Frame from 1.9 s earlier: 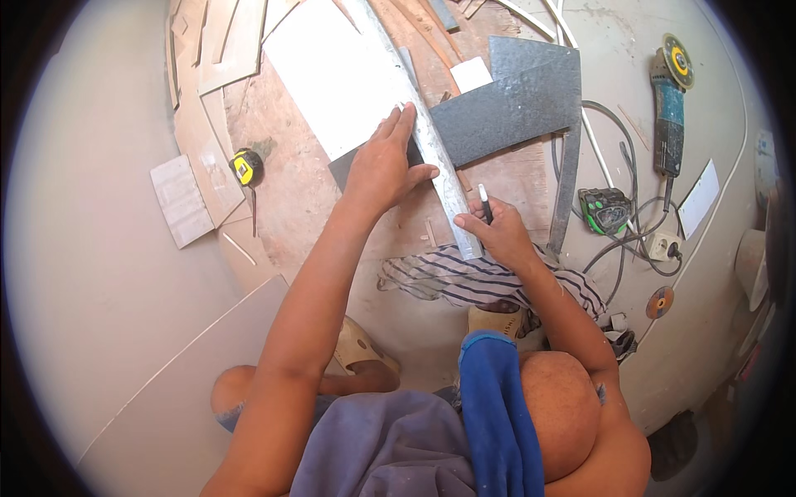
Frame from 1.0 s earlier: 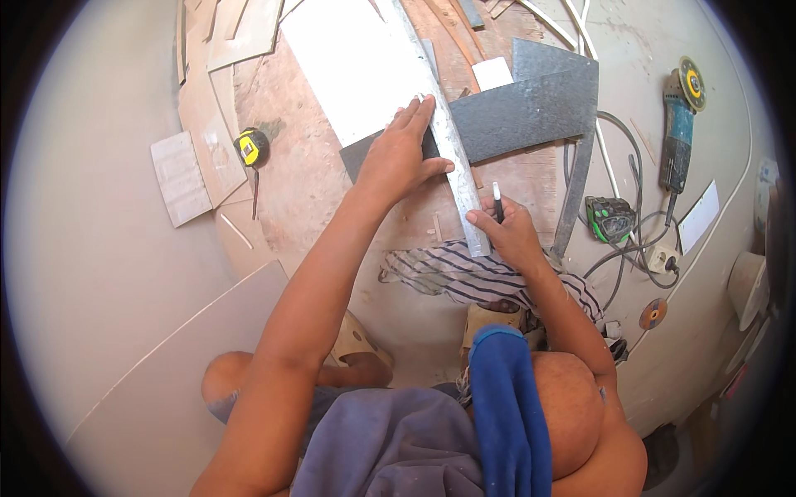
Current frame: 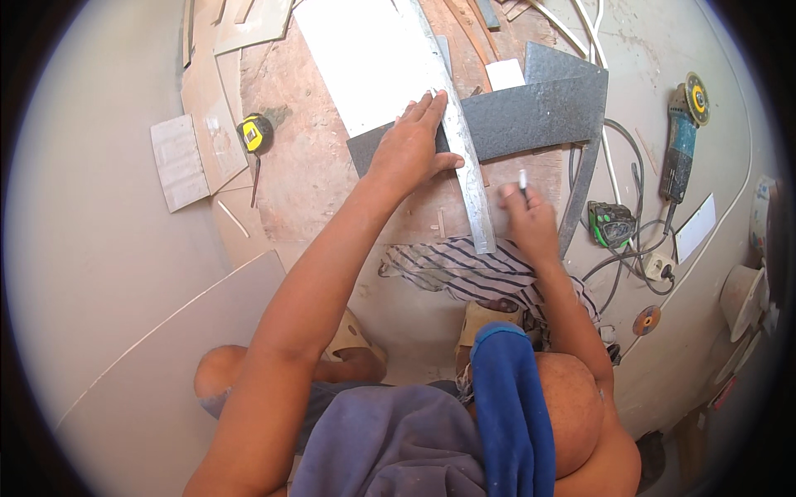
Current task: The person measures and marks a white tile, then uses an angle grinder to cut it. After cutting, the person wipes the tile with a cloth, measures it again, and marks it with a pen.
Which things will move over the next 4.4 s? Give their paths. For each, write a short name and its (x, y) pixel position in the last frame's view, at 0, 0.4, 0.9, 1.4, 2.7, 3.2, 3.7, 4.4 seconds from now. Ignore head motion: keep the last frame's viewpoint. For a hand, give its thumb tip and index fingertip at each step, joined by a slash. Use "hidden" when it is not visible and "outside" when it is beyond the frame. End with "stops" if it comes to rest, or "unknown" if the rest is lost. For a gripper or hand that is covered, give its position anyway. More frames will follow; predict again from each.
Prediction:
long metal straightedge: (451, 109) (451, 109) (452, 110) (453, 112) (720, 263) (692, 295) (676, 309) (676, 309)
black and white marker pen: (524, 189) (517, 136) (502, 155) (523, 202) hidden hidden hidden hidden
teal angle grinder: (682, 140) (682, 140) (682, 140) (682, 140) (682, 140) (682, 140) (681, 131) (561, 140)
dark gray tile piece: (485, 127) (482, 128) (480, 117) (485, 125) (485, 108) (473, 109) (460, 118) (427, 129)
left hand: (458, 164)/(439, 93) (458, 164)/(440, 94) (458, 163)/(440, 92) (457, 163)/(438, 93) (401, 150)/(389, 82) (383, 160)/(369, 97) (393, 190)/(379, 131) (520, 254)/(519, 238)
right hand: (502, 192)/(502, 196) (506, 130)/(506, 114) (492, 153)/(488, 139) (503, 198)/(516, 201) (646, 299)/(656, 301) (640, 294)/(657, 300) (657, 140)/(686, 151) (529, 174)/(537, 142)

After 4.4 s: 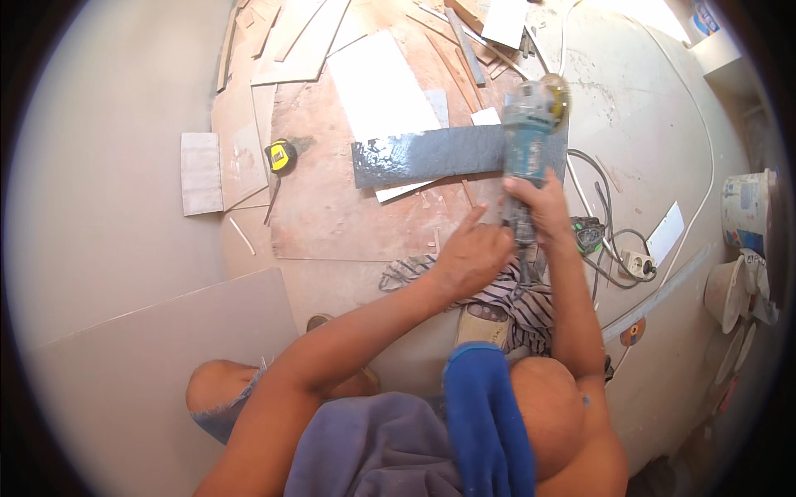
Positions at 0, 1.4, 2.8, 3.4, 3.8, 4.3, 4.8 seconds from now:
teal angle grinder: (527, 152) (471, 161) (441, 149) (443, 151) (446, 156) (449, 167) (452, 176)
dark gray tile piece: (429, 155) (430, 142) (412, 149) stops
left hand: (505, 259)/(504, 244) (410, 178)/(403, 124) stops
right hand: (507, 185)/(512, 166) (451, 192)/(472, 175) (429, 178)/(452, 165) (430, 181)/(453, 171) (432, 189)/(453, 175) (436, 199)/(453, 181) (441, 209)/(460, 183)

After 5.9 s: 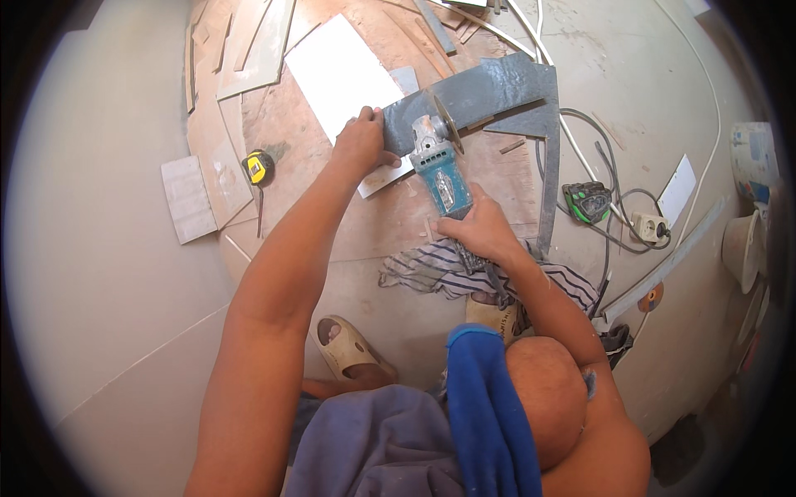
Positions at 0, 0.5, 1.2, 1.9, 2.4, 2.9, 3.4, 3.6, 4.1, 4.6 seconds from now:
teal angle grinder: (445, 185) (432, 155) (416, 133) (422, 136) (417, 131) (414, 122) (412, 120) (413, 122) (413, 122) (421, 135)
dark gray tile piece: (398, 125) (392, 129) (387, 136) (391, 133) (390, 134) (389, 137) (388, 138) (389, 139) (389, 138) (392, 133)
right hand: (439, 225)/(458, 202) (425, 193)/(442, 165) (410, 169)/(436, 145) (416, 177)/(437, 154) (413, 170)/(436, 148) (407, 159)/(435, 139) (408, 162)/(434, 139) (408, 161)/(435, 139) (408, 162)/(434, 140) (416, 174)/(439, 152)

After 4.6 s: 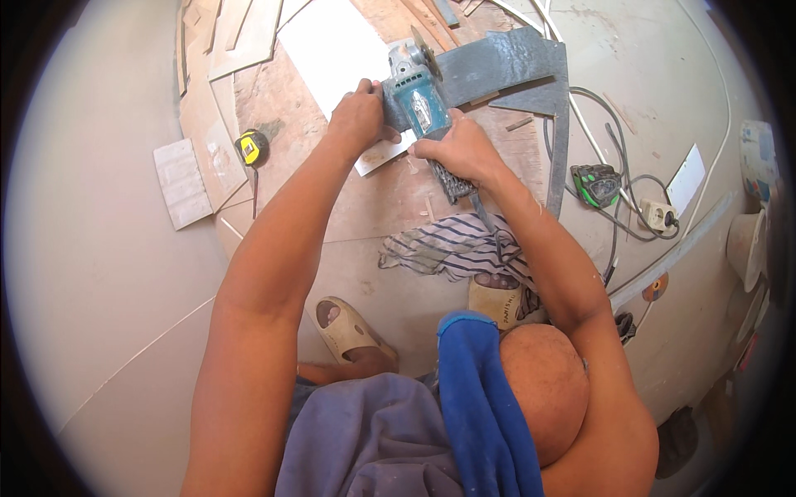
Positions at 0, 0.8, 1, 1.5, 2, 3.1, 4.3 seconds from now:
teal angle grinder: (423, 109) (440, 143) (445, 151) (447, 154) (433, 127) (429, 121) (448, 157)
right hand: (418, 150)/(442, 128) (435, 183)/(452, 150) (436, 190)/(455, 160) (441, 193)/(460, 165) (429, 168)/(448, 141) (425, 163)/(443, 135) (440, 196)/(459, 174)

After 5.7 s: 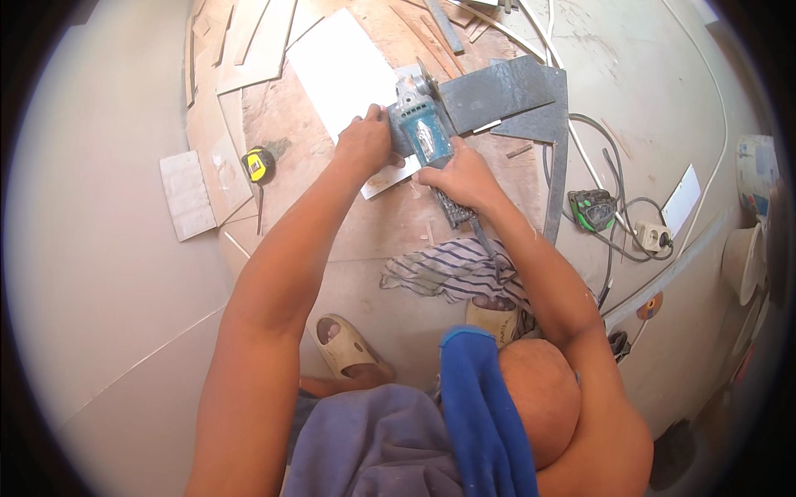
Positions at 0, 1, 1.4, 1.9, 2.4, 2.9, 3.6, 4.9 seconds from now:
teal angle grinder: (427, 135) (439, 164) (430, 143) (447, 177) (507, 189) (533, 175) (555, 137) (642, 105)
left hand: (397, 166)/(378, 114) (398, 164)/(378, 111) (397, 165)/(379, 112) (398, 166)/(379, 113) (398, 163)/(379, 114) (519, 277)/(509, 250) (503, 267)/(492, 238) (469, 265)/(464, 240)
right hand: (423, 178)/(444, 153) (435, 203)/(457, 155) (424, 184)/(445, 156) (441, 214)/(461, 182) (490, 228)/(506, 201) (510, 201)/(525, 185) (535, 170)/(567, 155) (629, 123)/(657, 132)

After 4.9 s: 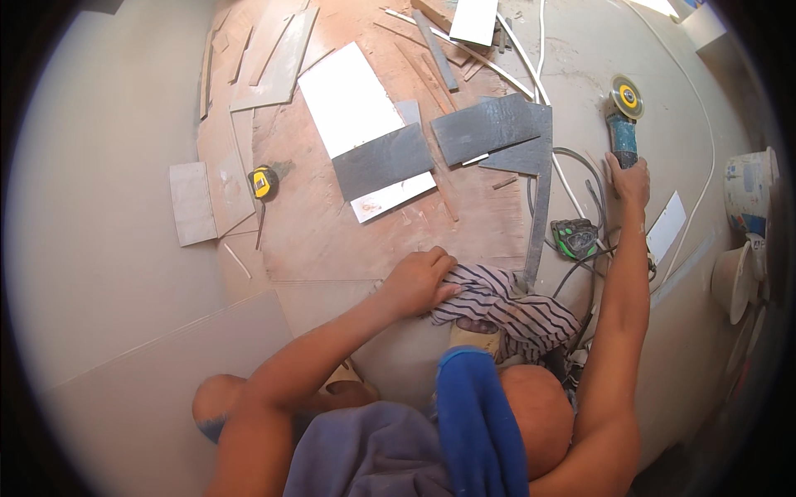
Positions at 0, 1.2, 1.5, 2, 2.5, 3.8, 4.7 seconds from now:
dark gray tile piece: (383, 162) (418, 160) (672, 216) (680, 239) (676, 236) (593, 357) (593, 357)
left hand: (453, 289)/(449, 265) (301, 351)/(298, 310) (262, 333)/(257, 295) (261, 336)/(253, 300) (347, 436)/(350, 394) (300, 397)/(295, 355) (301, 398)/(296, 354)
right hand: (612, 153)/(639, 160) (478, 165)/(476, 167) (685, 270)/(685, 265) (683, 283)/(680, 277) (679, 269)/(673, 270) (440, 174)/(441, 178) (434, 171)/(434, 169)

